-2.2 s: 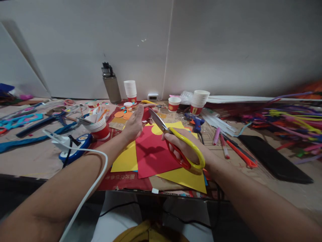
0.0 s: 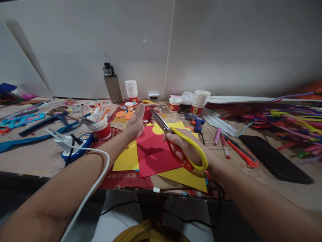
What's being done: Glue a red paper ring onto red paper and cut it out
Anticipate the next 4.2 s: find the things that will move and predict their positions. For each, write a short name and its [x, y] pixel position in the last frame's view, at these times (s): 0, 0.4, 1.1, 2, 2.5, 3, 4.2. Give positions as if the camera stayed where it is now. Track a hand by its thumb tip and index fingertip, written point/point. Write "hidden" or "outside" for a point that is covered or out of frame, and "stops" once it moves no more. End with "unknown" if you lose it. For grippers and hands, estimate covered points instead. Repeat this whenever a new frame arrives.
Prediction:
scissors with yellow and red handles: [178, 138] [179, 138] [176, 136] [179, 125] [181, 126] [182, 126] [177, 128]
red paper ring: [147, 114] [147, 114] [144, 116] [150, 120] [154, 122] [154, 125] [147, 116]
left hand: [141, 101]/[156, 105] [141, 101]/[157, 106] [138, 101]/[150, 109] [154, 118]/[152, 116] [158, 119]/[157, 120] [157, 121]/[156, 121] [152, 113]/[150, 112]
right hand: [167, 134]/[168, 142] [166, 133]/[171, 144] [162, 134]/[168, 140] [171, 126]/[172, 121] [175, 125]/[173, 119] [177, 129]/[174, 115] [183, 132]/[174, 124]

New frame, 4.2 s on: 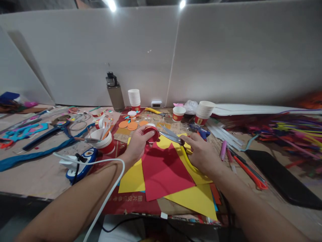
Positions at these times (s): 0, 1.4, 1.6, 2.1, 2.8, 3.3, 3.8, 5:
scissors with yellow and red handles: [182, 144] [178, 147] [178, 147] [178, 149] [190, 141] [181, 145] [188, 147] [183, 153]
red paper ring: [151, 134] [151, 137] [151, 137] [151, 138] [159, 145] [165, 154] [155, 137] [153, 131]
left hand: [157, 131]/[155, 129] [156, 133]/[156, 133] [156, 133]/[156, 132] [155, 132]/[155, 133] [164, 141]/[164, 142] [169, 151]/[169, 151] [159, 136]/[158, 135] [154, 130]/[156, 126]
right hand: [188, 148]/[179, 139] [184, 150]/[177, 142] [184, 150]/[177, 142] [182, 150]/[177, 145] [178, 145]/[178, 135] [174, 150]/[172, 137] [175, 158]/[171, 142] [173, 155]/[172, 156]

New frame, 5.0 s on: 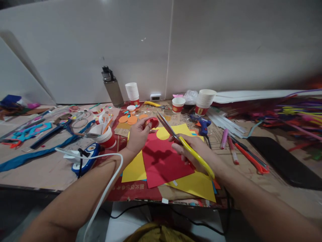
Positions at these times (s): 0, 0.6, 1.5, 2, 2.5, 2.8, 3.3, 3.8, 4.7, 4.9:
right hand: [172, 145]/[171, 146] [170, 146]/[176, 154] [169, 147]/[179, 160] [170, 147]/[179, 159] [169, 147]/[179, 160] [169, 147]/[179, 161] [169, 147]/[179, 162] [170, 147]/[178, 160] [169, 148]/[175, 156] [168, 148]/[174, 155]

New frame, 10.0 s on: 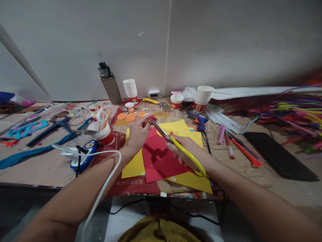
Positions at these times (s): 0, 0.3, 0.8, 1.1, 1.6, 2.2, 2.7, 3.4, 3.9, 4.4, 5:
scissors with yellow and red handles: [176, 143] [175, 143] [176, 143] [175, 143] [175, 143] [175, 143] [175, 143] [175, 143] [175, 143] [177, 131] [177, 131]
left hand: [151, 121]/[155, 113] [151, 122]/[155, 114] [152, 122]/[154, 113] [153, 121]/[155, 114] [152, 122]/[154, 114] [153, 122]/[155, 114] [152, 123]/[155, 115] [153, 122]/[155, 115] [152, 121]/[155, 116] [153, 119]/[152, 117] [150, 117]/[149, 117]
right hand: [165, 145]/[171, 150] [166, 144]/[171, 151] [165, 144]/[170, 151] [164, 145]/[171, 151] [164, 145]/[171, 151] [165, 144]/[171, 151] [166, 143]/[171, 152] [167, 143]/[171, 151] [164, 145]/[171, 151] [177, 137]/[173, 130] [179, 137]/[174, 128]

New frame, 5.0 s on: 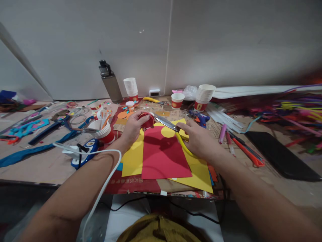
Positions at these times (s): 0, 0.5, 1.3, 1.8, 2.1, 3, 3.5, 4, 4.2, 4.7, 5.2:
red paper ring: [147, 120] [148, 121] [148, 124] [148, 124] [147, 125] [147, 123] [147, 123] [148, 125] [148, 126] [148, 127] [151, 120]

